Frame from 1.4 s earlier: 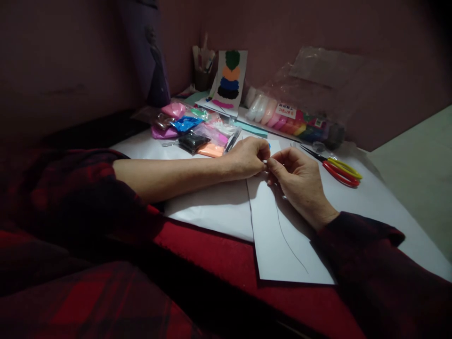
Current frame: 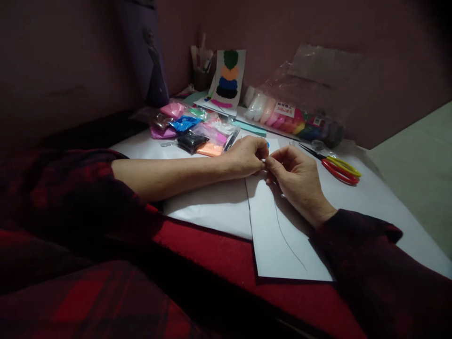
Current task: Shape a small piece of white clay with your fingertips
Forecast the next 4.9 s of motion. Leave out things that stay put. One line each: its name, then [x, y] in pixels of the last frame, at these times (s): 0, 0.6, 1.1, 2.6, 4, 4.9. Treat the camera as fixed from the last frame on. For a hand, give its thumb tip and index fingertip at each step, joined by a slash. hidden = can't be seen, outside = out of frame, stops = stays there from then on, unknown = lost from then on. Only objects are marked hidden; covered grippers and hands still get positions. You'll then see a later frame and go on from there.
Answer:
small piece of white clay: [263, 160] [263, 160] [264, 159] [265, 156] [269, 154] [271, 150]
left hand: [264, 165]/[266, 162] [262, 166]/[265, 162] [265, 164]/[265, 162] [264, 158]/[266, 157] [268, 146]/[268, 152] [276, 150]/[268, 153]
right hand: [264, 157]/[271, 164] [264, 158]/[270, 163] [265, 158]/[270, 163] [262, 156]/[269, 158] [269, 153]/[275, 155] [271, 153]/[275, 151]

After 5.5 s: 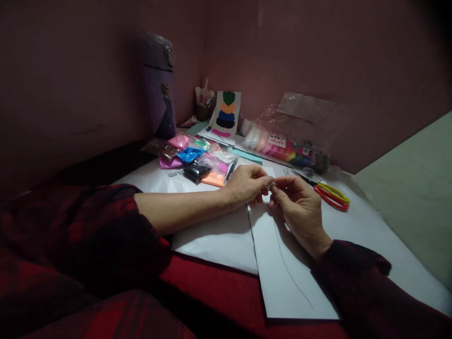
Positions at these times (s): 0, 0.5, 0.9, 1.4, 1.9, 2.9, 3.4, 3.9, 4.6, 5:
left hand: [274, 178]/[269, 183] [271, 185]/[270, 183] [276, 187]/[270, 183] [271, 184]/[269, 184] [269, 184]/[268, 184] [267, 186]/[268, 186] [265, 187]/[267, 188] stops

